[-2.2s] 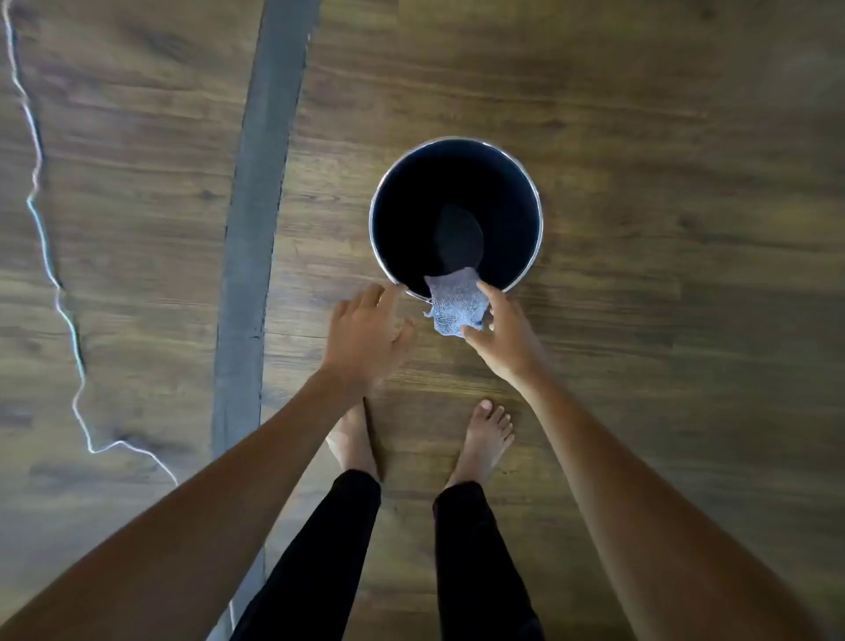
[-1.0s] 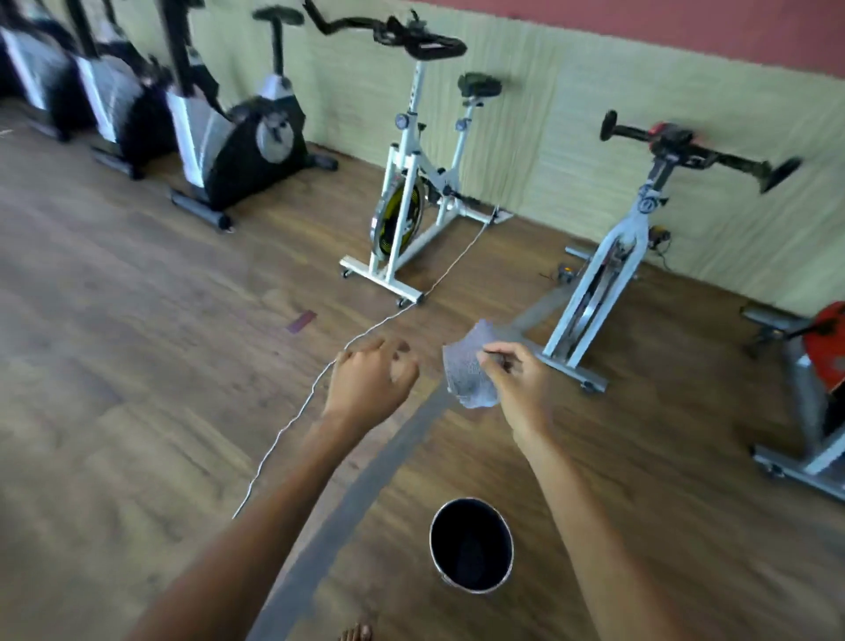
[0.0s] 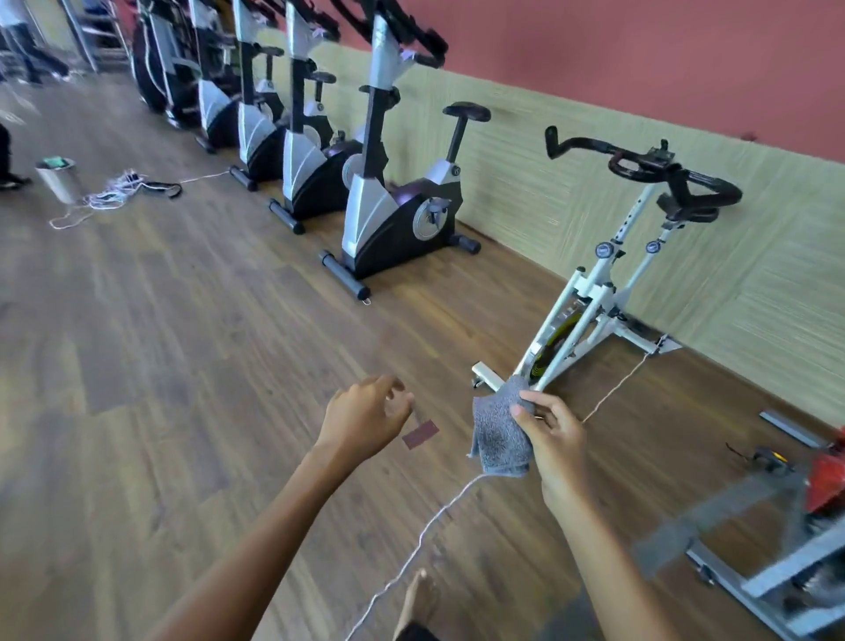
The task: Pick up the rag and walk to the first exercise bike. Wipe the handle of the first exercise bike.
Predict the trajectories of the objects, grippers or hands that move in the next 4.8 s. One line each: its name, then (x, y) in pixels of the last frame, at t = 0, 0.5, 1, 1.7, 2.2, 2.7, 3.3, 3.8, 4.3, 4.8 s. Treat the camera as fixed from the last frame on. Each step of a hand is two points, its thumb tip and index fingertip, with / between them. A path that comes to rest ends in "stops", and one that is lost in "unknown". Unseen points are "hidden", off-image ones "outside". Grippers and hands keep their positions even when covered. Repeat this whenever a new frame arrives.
grey cleaning rag: (502, 430) (445, 253) (476, 177) (542, 127) (548, 120) (548, 124) (555, 133) (555, 133) (558, 123) (559, 147)
left hand: (408, 393)/(400, 393) (392, 240)/(388, 245) (439, 165)/(438, 168) (549, 131)/(556, 139) (558, 142)/(562, 153) stops
right hand: (511, 408)/(517, 397) (452, 244)/(454, 238) (485, 170)/(488, 164) (550, 123)/(553, 117) (540, 117)/(563, 118) (552, 111)/(562, 119) (560, 117)/(561, 134) (563, 118)/(560, 134) (553, 118)/(563, 130) (553, 144)/(561, 147)

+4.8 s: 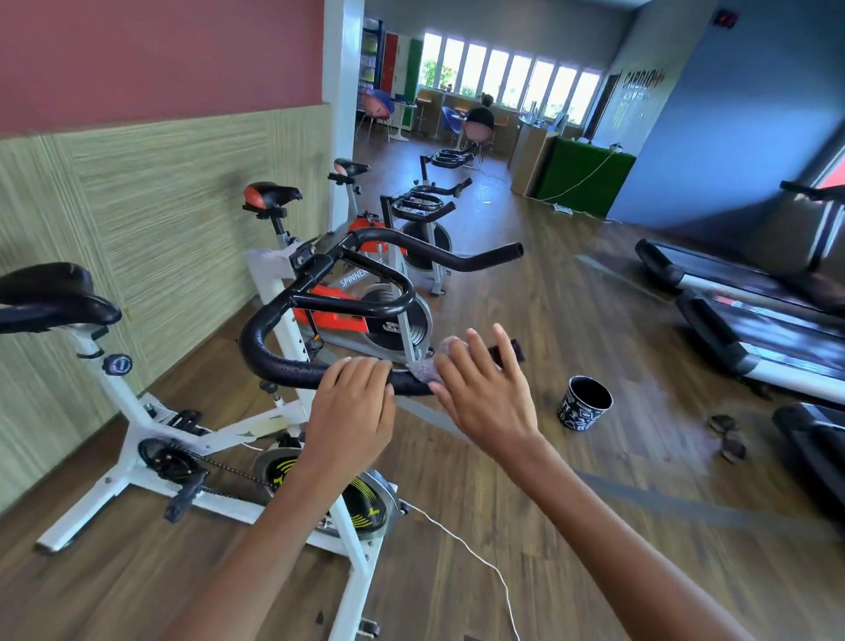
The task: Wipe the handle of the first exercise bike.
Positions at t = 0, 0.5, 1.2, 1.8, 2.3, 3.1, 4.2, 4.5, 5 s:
grey cleaning rag: (430, 366) (453, 356) (451, 358) (449, 363) (492, 391) (460, 392) (479, 378) (472, 357) (420, 368)
left hand: (385, 384)/(384, 373) (388, 384)/(384, 375) (389, 386)/(385, 374) (384, 391)/(384, 368) (386, 392)/(382, 367) (388, 389)/(383, 360) (356, 375)/(352, 364) (350, 375)/(352, 364) (336, 384)/(330, 361)
right hand: (440, 372)/(460, 355) (469, 358)/(484, 342) (464, 370)/(473, 347) (458, 379)/(464, 345) (459, 393)/(506, 381) (436, 398)/(471, 383) (452, 386)/(486, 368) (465, 376)/(476, 344) (421, 388)/(443, 347)

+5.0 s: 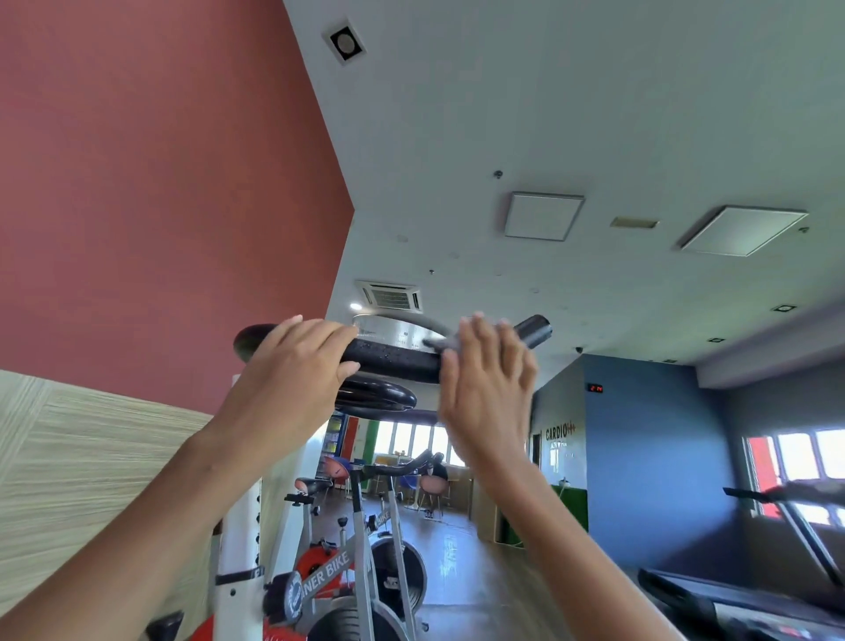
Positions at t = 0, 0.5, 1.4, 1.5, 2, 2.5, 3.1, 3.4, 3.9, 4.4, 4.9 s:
grey cleaning rag: (446, 342) (417, 360) (414, 390) (423, 393) (396, 349) (341, 343) (305, 332) (258, 332) (251, 353) (243, 343) (294, 329)
left hand: (347, 366)/(346, 337) (338, 366)/(343, 340) (402, 343)/(385, 301) (410, 361)/(410, 328) (407, 378)/(403, 334) (370, 374)/(359, 329) (337, 371)/(324, 317) (266, 353)/(245, 314) (268, 370)/(233, 338) (276, 362)/(234, 320) (322, 358)/(312, 310)
right hand: (453, 349)/(466, 323) (422, 355)/(434, 358) (408, 378)/(412, 340) (431, 361)/(426, 326) (496, 348)/(470, 349) (495, 346)/(471, 347) (438, 352)/(432, 362) (431, 353)/(433, 361) (409, 354)/(419, 353) (411, 356)/(419, 355) (412, 354)/(411, 355)

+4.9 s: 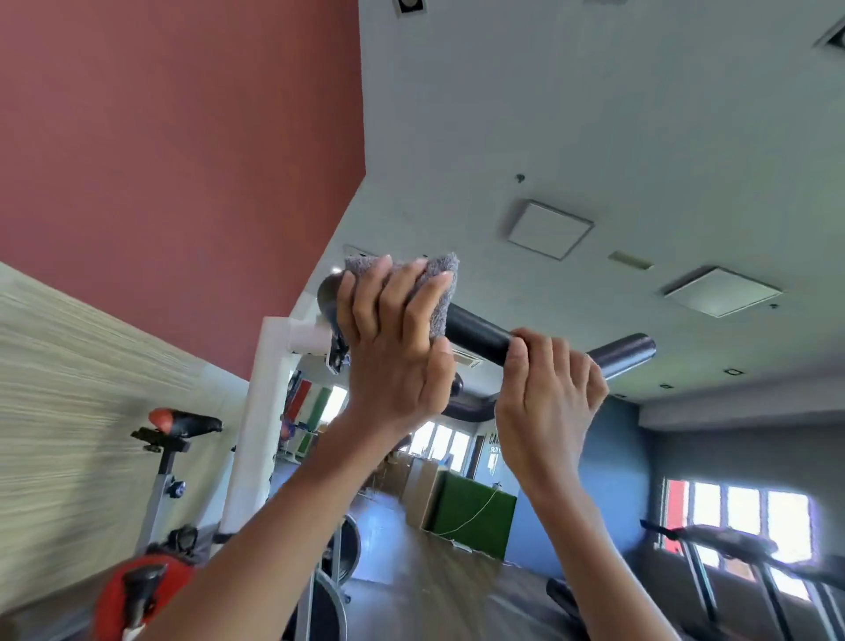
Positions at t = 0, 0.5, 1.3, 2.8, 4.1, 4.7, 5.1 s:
grey cleaning rag: (412, 284) (421, 274) (318, 271) (431, 301) (435, 304) (357, 314) (359, 325)
left hand: (438, 325)/(437, 268) (427, 299)/(423, 264) (328, 295)/(312, 260) (440, 288)/(423, 294) (444, 297)/(421, 310) (362, 300)/(354, 304) (353, 313)/(355, 309)
right hand: (530, 343)/(511, 343) (568, 355)/(539, 368) (411, 273)/(421, 301) (561, 340)/(541, 366) (588, 341)/(590, 366) (503, 325)/(522, 374) (502, 325)/(518, 372)

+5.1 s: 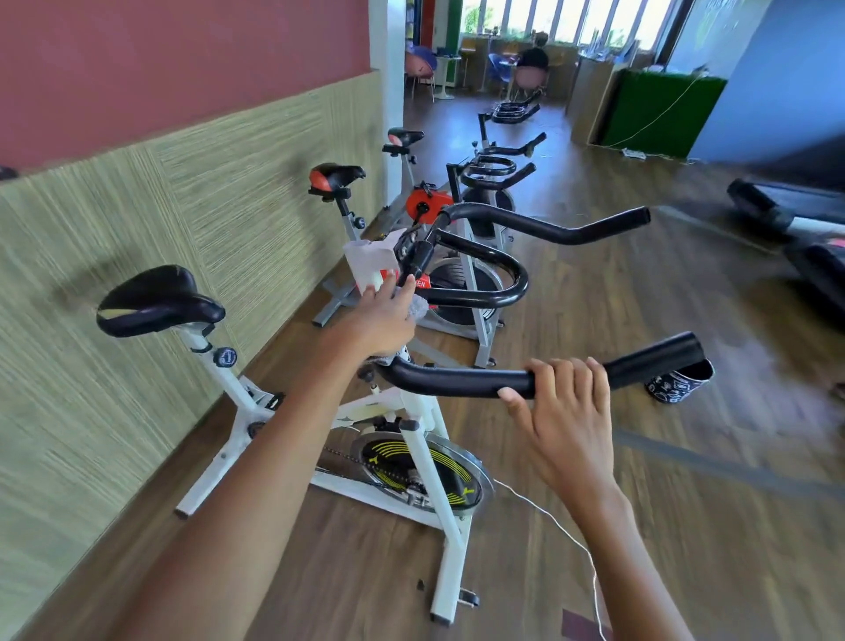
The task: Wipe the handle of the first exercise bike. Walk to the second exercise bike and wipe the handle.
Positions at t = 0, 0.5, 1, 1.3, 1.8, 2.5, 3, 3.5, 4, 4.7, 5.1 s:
grey cleaning rag: (413, 311) (405, 325) (433, 362) (411, 346) hidden hidden hidden (532, 381) (564, 588) (725, 423) (722, 340)
left hand: (404, 314)/(407, 274) (408, 319)/(411, 285) (435, 363)/(415, 328) (417, 350)/(388, 313) (511, 376)/(493, 373) (590, 366)/(558, 372) (606, 356)/(583, 366) (533, 348)/(511, 358) (580, 554)/(544, 563) (739, 396)/(712, 404) (727, 315)/(708, 326)
right hand: (512, 381)/(542, 373) (510, 381)/(537, 370) (514, 381)/(538, 369) (515, 379)/(536, 367) (634, 354)/(630, 363) (660, 384)/(656, 345) (690, 393)/(668, 336) (666, 424)/(666, 376) (659, 573)/(675, 581) (813, 419)/(816, 431) (781, 330)/(778, 340)

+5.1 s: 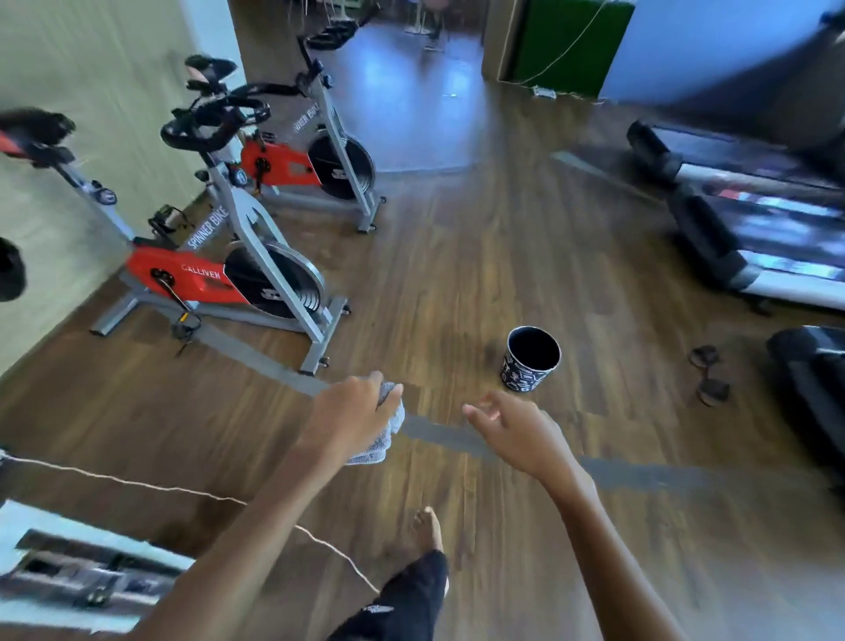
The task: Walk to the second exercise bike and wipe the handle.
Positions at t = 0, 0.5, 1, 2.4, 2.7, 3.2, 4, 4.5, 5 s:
grey cleaning rag: (384, 426) (345, 271) (223, 244) outside outside outside (56, 281) (47, 285) outside
left hand: (397, 380)/(371, 400) (339, 242)/(327, 265) (200, 218)/(202, 257) outside outside outside outside outside outside
right hand: (467, 405)/(479, 411) (398, 237)/(398, 244) (243, 227)/(233, 233) outside outside outside outside outside outside

